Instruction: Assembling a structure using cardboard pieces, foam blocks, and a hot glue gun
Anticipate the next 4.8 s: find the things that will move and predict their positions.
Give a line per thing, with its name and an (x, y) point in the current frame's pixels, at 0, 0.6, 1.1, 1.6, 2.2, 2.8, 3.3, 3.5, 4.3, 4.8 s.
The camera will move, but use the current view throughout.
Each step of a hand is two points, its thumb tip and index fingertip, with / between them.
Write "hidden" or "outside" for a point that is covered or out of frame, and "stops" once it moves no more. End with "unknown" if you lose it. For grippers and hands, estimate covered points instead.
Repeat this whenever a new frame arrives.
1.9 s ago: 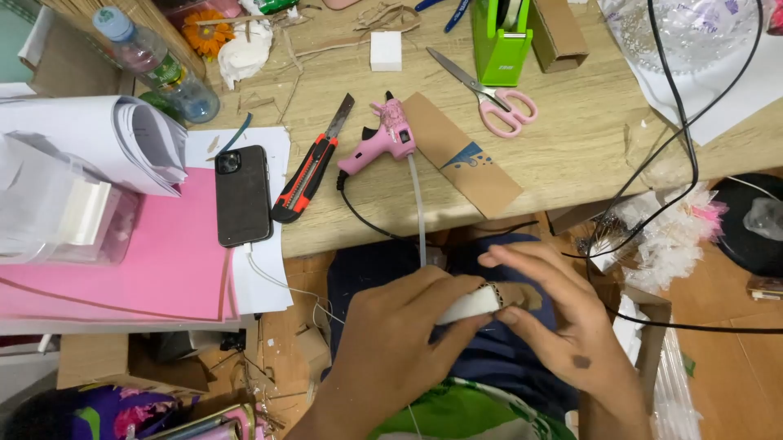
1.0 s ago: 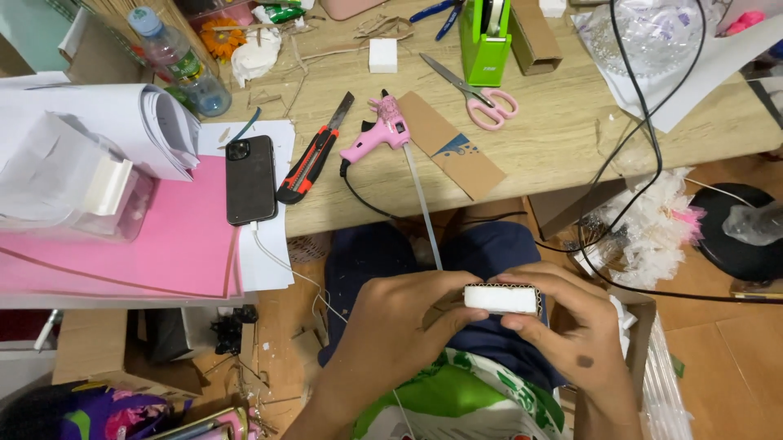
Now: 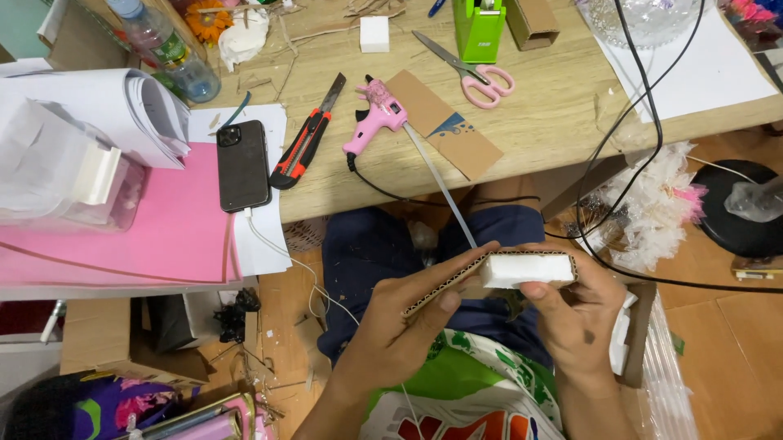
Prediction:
folded cardboard sleeve with white foam block: (489, 276) (490, 278) (527, 272) (588, 263) (546, 263) (539, 275) (541, 269) (544, 263) (558, 260) (541, 290)
pink hot glue gun: (380, 111) (380, 111) (376, 107) (328, 147) (515, 247) (516, 239) (516, 245) (514, 253) (396, 162) (395, 123)
left hand: (461, 299)/(484, 250) (468, 244)/(471, 203) (373, 137)/(362, 100) (349, 165)/(356, 150) (515, 271)/(499, 245) (512, 264)/(497, 246) (510, 273)/(494, 262) (505, 282)/(493, 270) (399, 184)/(389, 173) (376, 157)/(374, 111)
right hand: (525, 283)/(531, 251) (563, 264)/(516, 236) (622, 222)/(564, 197) (724, 199)/(654, 176) (661, 242)/(598, 197) (652, 257)/(607, 221) (651, 246)/(594, 208) (656, 240)/(594, 202) (689, 228)/(649, 212) (664, 229)/(626, 223)

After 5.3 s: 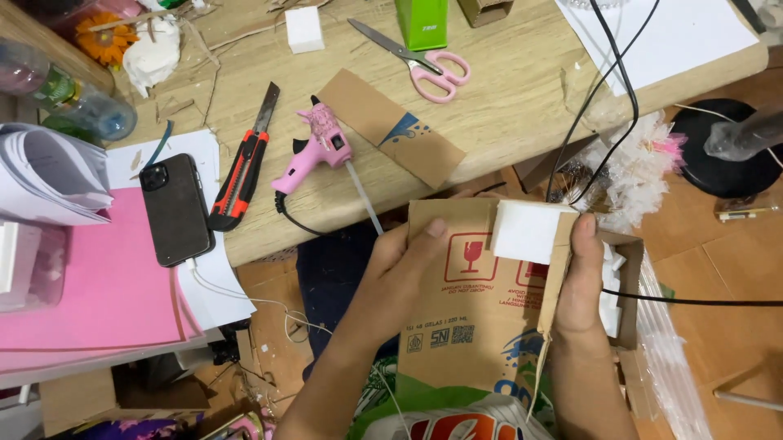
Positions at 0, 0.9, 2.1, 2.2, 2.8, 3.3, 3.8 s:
folded cardboard sleeve with white foam block: (487, 299) (492, 283) (494, 285) (496, 283) (508, 283) (501, 253) (501, 263)
pink hot glue gun: (322, 142) (322, 142) (322, 142) (322, 142) (322, 133) (319, 216) (457, 248)
left hand: (438, 222)/(459, 251) (456, 272)/(472, 215) (475, 283)/(496, 224) (480, 292)/(506, 226) (324, 172)/(302, 126) (353, 228)/(341, 166) (474, 259)/(448, 243)
right hand: (596, 223)/(555, 207) (554, 254)/(497, 210) (503, 335)/(490, 229) (488, 331)/(500, 236) (566, 256)/(501, 209) (556, 205)/(530, 227) (543, 226)/(509, 189)

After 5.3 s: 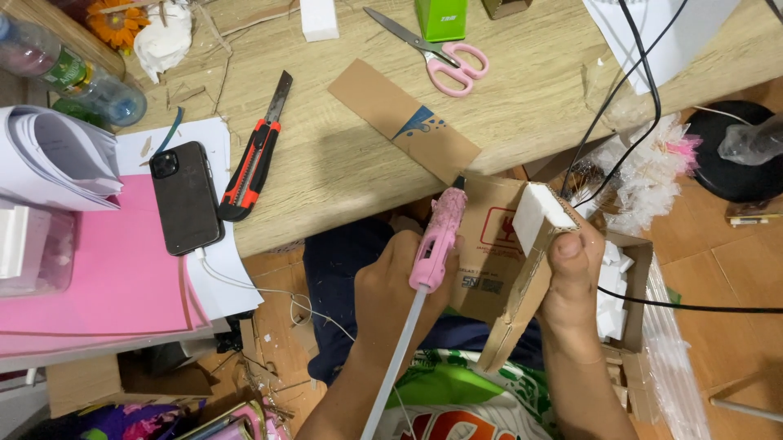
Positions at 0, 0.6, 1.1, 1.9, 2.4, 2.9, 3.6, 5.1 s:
folded cardboard sleeve with white foam block: (508, 263) (502, 263) (504, 264) (507, 260) (501, 253) (499, 251) (499, 247) (507, 275)
pink hot glue gun: (438, 238) (448, 240) (479, 251) (484, 250) (447, 237) (469, 244) (445, 231) (338, 142)
left hand: (449, 249)/(422, 258) (442, 234)/(426, 256) (487, 270)/(458, 270) (488, 267)/(463, 263) (449, 240)/(432, 272) (476, 246)/(450, 276) (456, 235)/(434, 267) (446, 235)/(436, 169)
right hand: (567, 239)/(522, 199) (559, 239)/(509, 199) (551, 248)/(506, 194) (562, 245)/(511, 197) (571, 236)/(518, 218) (568, 239)/(516, 212) (566, 238)/(518, 202) (585, 235)/(517, 208)

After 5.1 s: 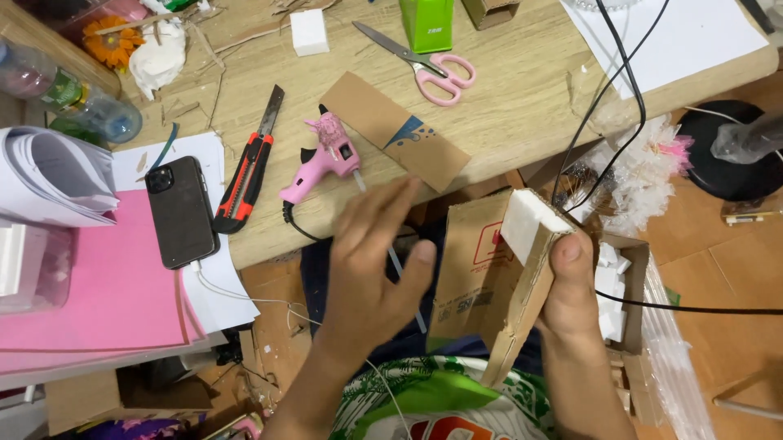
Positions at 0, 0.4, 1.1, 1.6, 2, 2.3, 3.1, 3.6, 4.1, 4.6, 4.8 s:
folded cardboard sleeve with white foam block: (499, 279) (503, 278) (501, 280) (499, 293) (503, 290) (517, 234) (467, 219) (471, 217) (480, 209) (486, 194) (496, 184)
pink hot glue gun: (329, 152) (329, 152) (329, 152) (329, 152) (328, 146) (274, 155) (469, 239) (472, 243) (468, 255) (457, 262) (456, 261)
left hand: (434, 241)/(424, 178) (465, 275)/(458, 258) (467, 280)/(465, 251) (437, 250)/(435, 232) (319, 188)/(310, 143) (301, 163)/(282, 149) (485, 266)/(480, 263) (487, 266)/(471, 282) (482, 279)/(471, 286) (471, 283)/(465, 288) (471, 282)/(463, 288)
right hand: (572, 237)/(508, 213) (548, 256)/(503, 212) (543, 250)/(492, 210) (581, 213)/(516, 201) (571, 195)/(523, 193) (586, 147)/(502, 139) (560, 195)/(488, 145) (568, 189)/(496, 140) (583, 179)/(510, 131) (591, 166)/(522, 112) (597, 162)/(531, 103)

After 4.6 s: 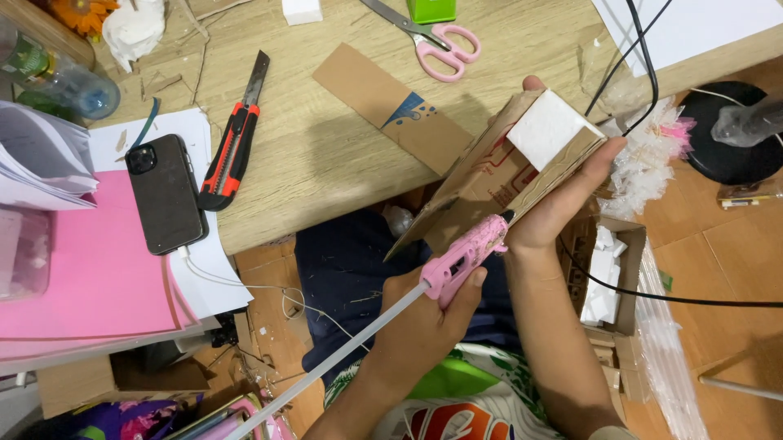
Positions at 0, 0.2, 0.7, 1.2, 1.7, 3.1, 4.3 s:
folded cardboard sleeve with white foam block: (495, 181) (506, 170) (512, 152) (507, 151) (506, 149) (574, 134) (514, 285)
pink hot glue gun: (465, 258) (464, 257) (451, 261) (456, 261) (450, 266) (411, 292) (312, 92)
left hand: (477, 277)/(470, 282) (476, 276)/(467, 281) (463, 278)/(457, 283) (466, 282)/(458, 258) (460, 283)/(448, 283) (424, 309)/(418, 310) (447, 208)/(461, 143)
right hand: (617, 151)/(537, 88) (624, 147)/(548, 78) (631, 136)/(610, 84) (617, 122)/(590, 67) (615, 113)/(588, 63) (723, 91)/(699, 24) (602, 211)/(513, 182)

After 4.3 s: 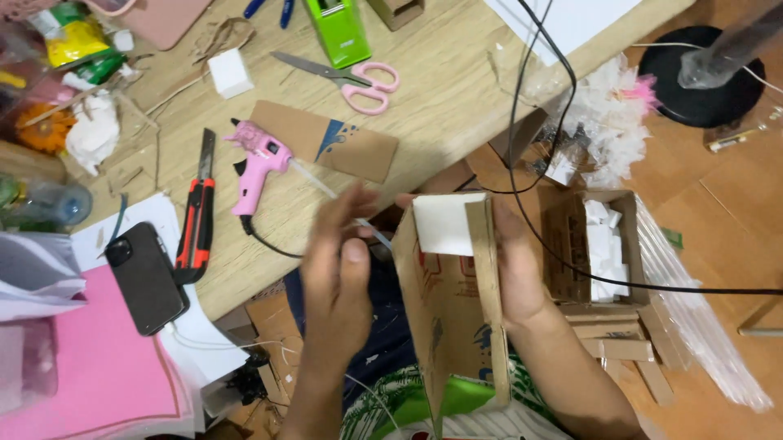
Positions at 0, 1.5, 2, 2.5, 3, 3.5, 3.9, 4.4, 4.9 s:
folded cardboard sleeve with white foam block: (453, 293) (329, 287) (330, 269) (334, 275) (342, 277) (305, 266) (306, 265) (315, 266) (339, 290)
left hand: (363, 241)/(362, 181) (269, 233)/(263, 184) (244, 234)/(258, 184) (283, 224)/(275, 185) (296, 223)/(285, 183) (210, 263)/(193, 226) (334, 289)/(319, 244) (318, 289)/(311, 236) (351, 319)/(315, 262)
right hand: (504, 209)/(435, 198) (378, 267)/(350, 220) (409, 316)/(386, 271) (409, 326)/(384, 300) (398, 306)/(384, 294) (398, 312)/(389, 275) (410, 294)/(404, 270) (409, 284)/(404, 274) (381, 296)/(371, 267)

